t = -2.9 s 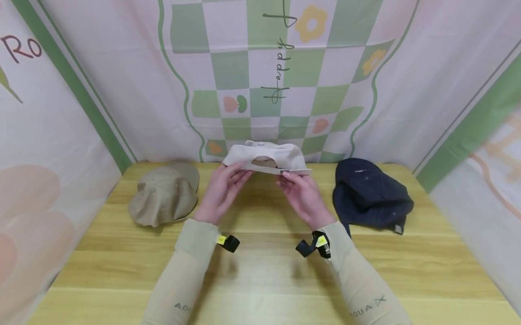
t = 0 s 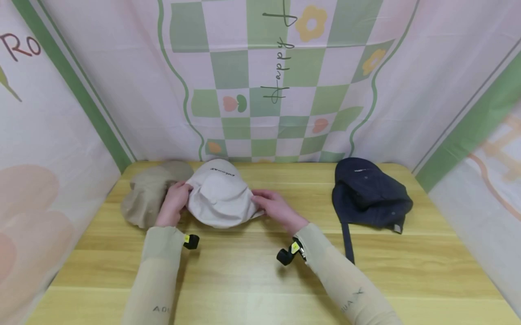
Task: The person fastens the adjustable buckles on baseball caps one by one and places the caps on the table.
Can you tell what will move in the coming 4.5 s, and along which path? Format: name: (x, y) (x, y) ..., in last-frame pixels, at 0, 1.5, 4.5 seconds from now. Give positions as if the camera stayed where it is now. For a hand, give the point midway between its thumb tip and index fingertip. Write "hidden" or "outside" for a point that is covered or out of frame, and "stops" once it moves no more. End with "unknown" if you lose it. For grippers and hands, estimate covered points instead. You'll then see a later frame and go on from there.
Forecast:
left hand: (202, 185) (210, 162) (334, 189)
right hand: (261, 195) (268, 183) unknown

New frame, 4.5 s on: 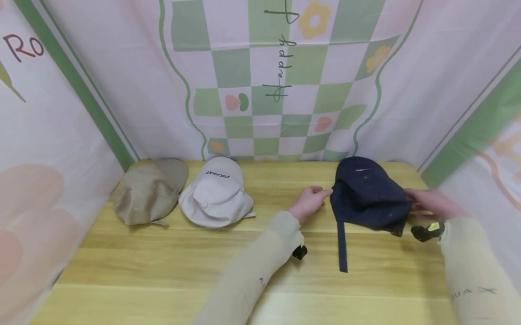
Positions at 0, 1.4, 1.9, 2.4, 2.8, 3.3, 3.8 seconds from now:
navy baseball cap: (368, 194) (351, 195) (341, 177) (329, 168) (320, 167) (310, 169) (300, 164)
left hand: (337, 188) (329, 194) (318, 185) (306, 170) (296, 163) (285, 158) (276, 154)

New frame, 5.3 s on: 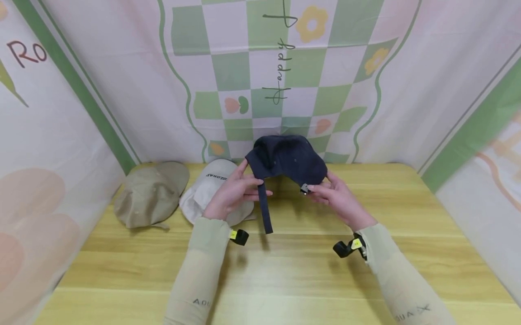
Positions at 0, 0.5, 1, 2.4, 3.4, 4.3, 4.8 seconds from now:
navy baseball cap: (287, 159) (286, 155) (286, 153) (289, 152) (284, 152) (278, 153) (277, 154)
left hand: (270, 167) (274, 171) (275, 166) (286, 172) (280, 172) (286, 172) (288, 172)
right hand: (322, 177) (326, 178) (320, 182) (322, 174) (318, 174) (308, 174) (306, 174)

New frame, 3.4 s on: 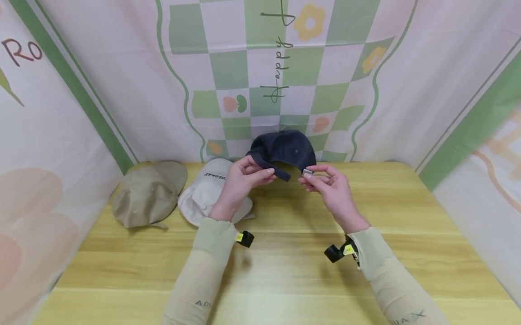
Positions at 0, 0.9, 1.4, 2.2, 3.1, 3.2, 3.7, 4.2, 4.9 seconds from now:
left hand: (279, 170) (284, 170) (286, 171) (292, 169) (292, 172) (291, 171) (293, 171) (287, 164) (273, 162)
right hand: (316, 172) (307, 172) (304, 172) (301, 172) (302, 170) (303, 171) (303, 175) stops

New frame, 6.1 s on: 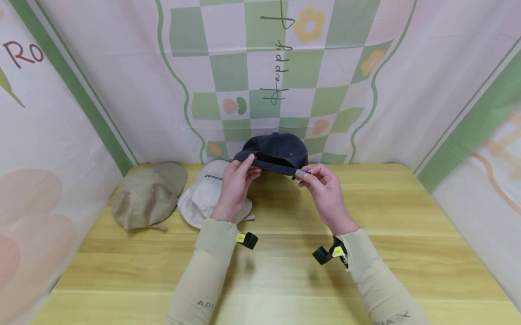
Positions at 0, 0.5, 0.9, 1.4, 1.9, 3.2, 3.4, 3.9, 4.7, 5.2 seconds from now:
left hand: (264, 158) (266, 158) (270, 160) (273, 161) (275, 162) (273, 163) (274, 164) (275, 166) stops
right hand: (316, 176) (316, 176) (317, 176) (308, 177) (311, 174) (311, 176) (308, 175) (310, 176) (306, 179) (298, 175)

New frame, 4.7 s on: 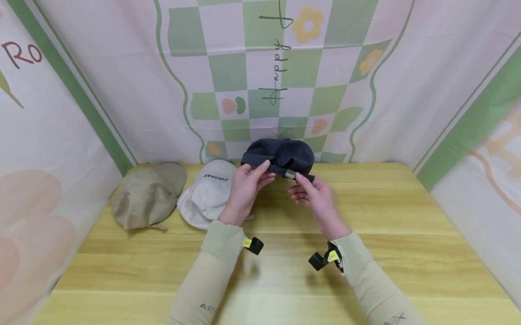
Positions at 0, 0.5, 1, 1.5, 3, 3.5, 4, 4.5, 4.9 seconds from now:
navy baseball cap: (278, 157) (277, 155) (278, 156) (279, 156) (284, 155) (286, 160) (290, 168) (290, 172) (290, 179)
left hand: (277, 165) (278, 164) (282, 166) (280, 167) (273, 157) (270, 156) (273, 168) (269, 165) (272, 168)
right hand: (305, 178) (297, 175) (301, 178) (303, 175) (313, 176) (314, 176) (327, 169) (336, 171) (337, 170)

